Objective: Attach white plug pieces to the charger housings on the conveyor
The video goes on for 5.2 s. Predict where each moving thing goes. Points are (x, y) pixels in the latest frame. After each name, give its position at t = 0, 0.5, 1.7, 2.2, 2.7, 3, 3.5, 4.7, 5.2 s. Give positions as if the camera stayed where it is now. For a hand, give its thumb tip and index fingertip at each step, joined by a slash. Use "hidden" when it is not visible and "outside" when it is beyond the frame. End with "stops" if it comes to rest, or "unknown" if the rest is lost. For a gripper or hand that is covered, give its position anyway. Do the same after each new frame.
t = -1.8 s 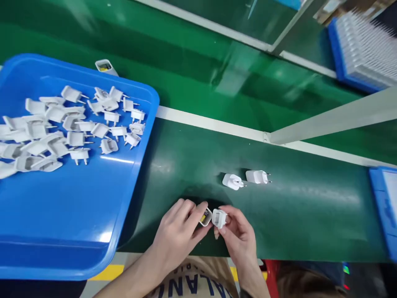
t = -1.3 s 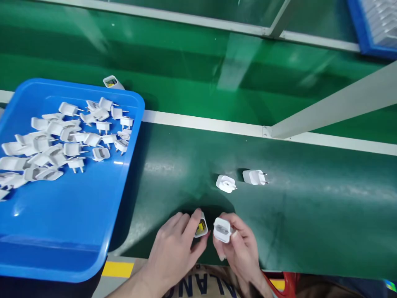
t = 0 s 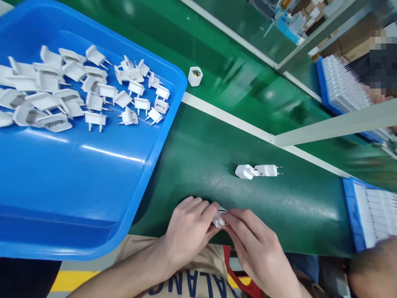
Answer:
white charger housing: (219, 215) (225, 219) hidden hidden hidden (279, 187) stops
white two-pin plug piece: (220, 220) (225, 223) hidden hidden hidden (288, 192) stops
white charger housing: (195, 76) (195, 76) (195, 76) (195, 76) (210, 151) (217, 186) (225, 193) (208, 200) (209, 201)
white two-pin plug piece: hidden hidden hidden outside outside (184, 214) (244, 197) (215, 200) (214, 200)
left hand: (220, 216)/(217, 211) (220, 212)/(217, 208) outside outside outside (186, 219)/(183, 202) (219, 205)/(227, 181) (218, 202)/(210, 198) (218, 202)/(209, 198)
right hand: (233, 227)/(218, 219) (233, 224)/(216, 215) (260, 195)/(261, 173) (276, 168)/(279, 163) unknown

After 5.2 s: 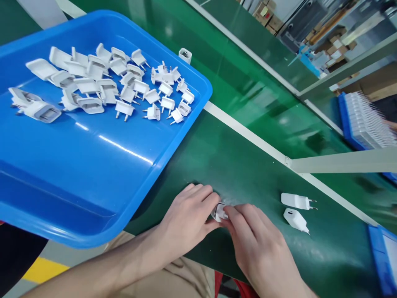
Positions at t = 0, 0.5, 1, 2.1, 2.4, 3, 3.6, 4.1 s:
white charger housing: (217, 212) (221, 218) (222, 210) (213, 205) (214, 213) (214, 213) (211, 217) (213, 213)
white two-pin plug piece: (221, 213) (219, 214) (223, 210) (228, 217) (229, 216) (226, 219) (226, 219) (238, 222)
left hand: (224, 217)/(215, 210) (222, 214)/(218, 208) (219, 212)/(214, 212) (226, 217)/(228, 214) (224, 215)/(230, 210) (220, 214)/(234, 209) (223, 220)/(227, 208) (221, 217)/(228, 208)
right hand: (232, 217)/(222, 215) (229, 219)/(222, 224) (235, 216)/(218, 216) (239, 214)/(237, 209) (238, 216)/(235, 207) (253, 205)/(250, 197) (230, 220)/(229, 212) (243, 222)/(241, 218)

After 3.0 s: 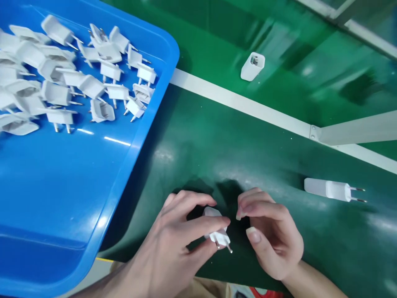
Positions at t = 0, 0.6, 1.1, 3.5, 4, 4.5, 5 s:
white charger housing: (212, 219) (205, 219) (210, 206) hidden hidden (186, 201) (206, 195)
white two-pin plug piece: (220, 238) (211, 234) (224, 227) outside (365, 266) (320, 236) (247, 242)
white charger housing: (252, 66) (252, 66) (252, 66) hidden hidden (336, 265) (238, 215)
left hand: (213, 228)/(229, 224) (217, 238)/(220, 223) (214, 232)/(221, 222) unknown
right hand: (254, 224)/(246, 215) (221, 247)/(218, 236) (239, 251)/(231, 254) unknown

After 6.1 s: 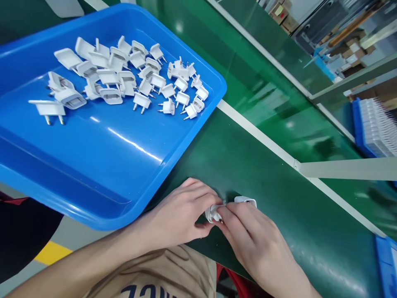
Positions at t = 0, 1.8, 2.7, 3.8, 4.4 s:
white charger housing: (212, 214) (319, 219) stops
white two-pin plug piece: (216, 214) (336, 225) stops
white charger housing: (246, 202) (246, 202) (244, 208) (234, 214) (234, 213)
white two-pin plug piece: hidden (206, 220) (286, 211) hidden (243, 217)
left hand: (209, 217)/(219, 209) (217, 232)/(222, 219) (236, 209)/(242, 202) (233, 215)/(238, 208) (234, 216)/(239, 207)
right hand: (225, 219)/(216, 218) (284, 260)/(282, 234) (300, 204)/(280, 208) unknown

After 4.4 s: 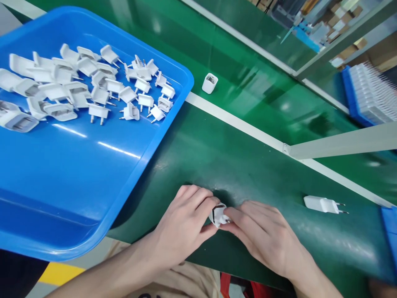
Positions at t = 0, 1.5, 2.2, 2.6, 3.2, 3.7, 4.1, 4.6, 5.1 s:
white charger housing: (216, 214) (320, 226) hidden hidden hidden hidden hidden hidden hidden
white charger housing: (210, 83) (210, 83) (223, 193) (237, 196) (236, 187) (233, 187) (233, 191) (228, 193) (231, 190)
white two-pin plug piece: hidden hidden (36, 182) (231, 223) (278, 191) (274, 185) (269, 196) (269, 193) (272, 190)
left hand: (216, 216)/(220, 206) outside (45, 193)/(33, 162) (222, 234)/(219, 205) (226, 188)/(231, 179) (223, 189)/(233, 179) (226, 196)/(235, 182) (227, 206)/(223, 189) (222, 193)/(227, 185)
right hand: (227, 217)/(223, 216) (292, 152)/(291, 142) (214, 188)/(214, 175) (233, 222)/(223, 212) (285, 191)/(270, 174) (282, 187)/(276, 179) (261, 197)/(265, 191) (264, 189)/(257, 172) (276, 175)/(264, 178)

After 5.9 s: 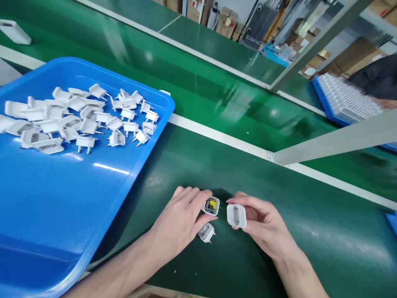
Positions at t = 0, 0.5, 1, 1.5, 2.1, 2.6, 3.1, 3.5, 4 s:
white charger housing: (211, 205) (209, 207) (216, 204) (214, 209) (217, 209) (220, 213) (222, 198) (301, 206) (301, 206)
white two-pin plug piece: (236, 216) (216, 210) (213, 212) (216, 211) (222, 209) (222, 212) (232, 200) (314, 208) (314, 208)
white two-pin plug piece: (207, 233) (207, 233) (207, 233) (207, 233) (207, 233) (207, 233) (207, 233) (194, 229) (175, 224)
white charger housing: (165, 93) (165, 93) (165, 93) (165, 93) (165, 93) (165, 93) (165, 93) (165, 93) (209, 189)
left hand: (210, 211)/(212, 199) (210, 212)/(210, 205) (209, 210)/(209, 205) (216, 213)/(207, 209) (215, 212)/(207, 210) (211, 212)/(206, 211) (217, 218)/(211, 199) (199, 235)/(213, 226) (172, 225)/(179, 218)
right hand: (242, 226)/(231, 203) (222, 214)/(210, 200) (214, 225)/(206, 213) (211, 215)/(210, 207) (215, 210)/(214, 211) (215, 210)/(213, 217) (228, 201)/(229, 207) (298, 174)/(307, 175) (221, 172)/(223, 165)

